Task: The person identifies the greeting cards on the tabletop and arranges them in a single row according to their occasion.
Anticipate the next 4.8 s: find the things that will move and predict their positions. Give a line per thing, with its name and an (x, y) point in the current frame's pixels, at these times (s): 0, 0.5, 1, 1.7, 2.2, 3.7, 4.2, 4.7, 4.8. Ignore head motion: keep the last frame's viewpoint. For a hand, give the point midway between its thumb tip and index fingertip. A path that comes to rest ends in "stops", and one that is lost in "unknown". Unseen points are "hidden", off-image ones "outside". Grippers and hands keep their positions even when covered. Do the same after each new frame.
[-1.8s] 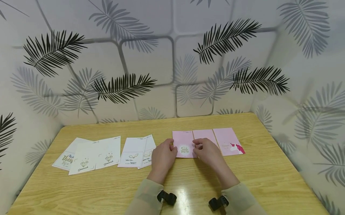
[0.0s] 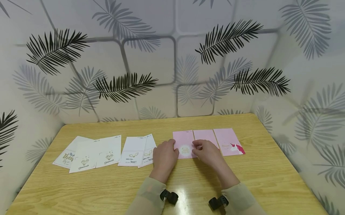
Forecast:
white greeting card with heart lettering: (149, 149) (149, 149) (149, 149) (149, 149) (149, 149) (142, 151) (141, 150) (143, 149) (144, 148)
left hand: (176, 143) (173, 141) (151, 140) (133, 145) (133, 149) (137, 151) stops
right hand: (192, 144) (192, 142) (184, 141) (164, 144) (155, 148) (151, 144) (152, 144) (154, 145) (156, 145)

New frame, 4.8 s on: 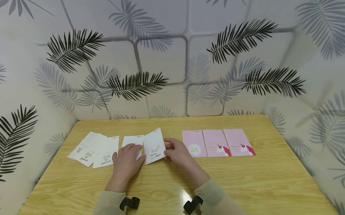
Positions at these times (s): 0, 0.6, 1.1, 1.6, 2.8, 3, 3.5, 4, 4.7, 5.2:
white greeting card with heart lettering: (154, 146) (165, 137) (168, 139) (171, 140) (171, 143) stops
left hand: (146, 148) (158, 140) (161, 139) (164, 140) (164, 143) (164, 144) (165, 144) (165, 144) (150, 139) (129, 141)
right hand: (165, 143) (177, 138) (179, 140) (182, 141) (184, 150) (185, 150) (187, 151) (185, 150) (178, 139) (164, 142)

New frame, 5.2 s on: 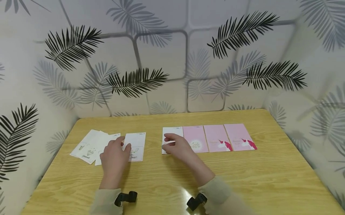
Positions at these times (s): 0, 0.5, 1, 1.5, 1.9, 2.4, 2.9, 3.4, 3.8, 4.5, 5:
white greeting card with heart lettering: (135, 147) (135, 147) (135, 147) (135, 147) (133, 147) (133, 147) (132, 147) (130, 145) (131, 143) (143, 135) (149, 136)
left hand: (131, 138) (127, 144) (128, 146) (128, 147) (128, 147) (129, 147) (128, 147) (128, 147) (129, 145) (138, 137) (144, 137)
right hand: (166, 138) (153, 141) (148, 143) (147, 144) (146, 144) (146, 144) (145, 143) (143, 143) (146, 140) (157, 135) (163, 136)

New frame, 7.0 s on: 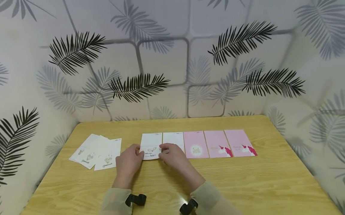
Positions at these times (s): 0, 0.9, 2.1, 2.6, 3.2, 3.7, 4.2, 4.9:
left hand: (145, 146) (145, 146) (145, 147) (145, 146) (134, 144) (114, 146) (105, 148) (103, 155)
right hand: (161, 147) (161, 147) (161, 148) (162, 148) (156, 148) (144, 150) (134, 152) (125, 155)

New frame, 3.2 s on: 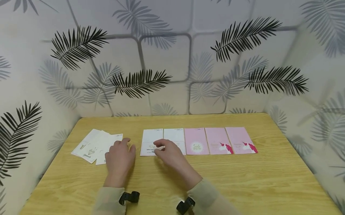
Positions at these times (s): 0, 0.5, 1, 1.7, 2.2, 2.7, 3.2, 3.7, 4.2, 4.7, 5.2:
cream greeting card with gold diamond: (109, 145) (109, 145) (109, 145) (109, 145) (110, 150) (111, 150) (114, 150) (114, 149) (119, 145) (125, 140) (130, 135)
left hand: (135, 140) (116, 142) (106, 143) (105, 150) (105, 150) (106, 150) (107, 150) (102, 151) (106, 143) (118, 139) (123, 136)
right hand: (157, 144) (145, 146) (135, 148) (126, 150) (124, 148) (124, 149) (122, 153) (126, 153) (131, 150) (137, 145) (143, 139)

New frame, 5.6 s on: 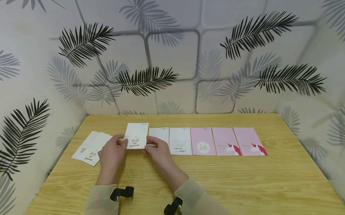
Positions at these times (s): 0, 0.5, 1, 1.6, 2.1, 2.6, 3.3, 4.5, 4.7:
left hand: (130, 136) (129, 138) (129, 140) (129, 142) (129, 142) (130, 142) (130, 142) (109, 142) (103, 142)
right hand: (148, 139) (148, 141) (147, 145) (147, 146) (143, 148) (143, 148) (143, 149) (133, 150) (128, 151)

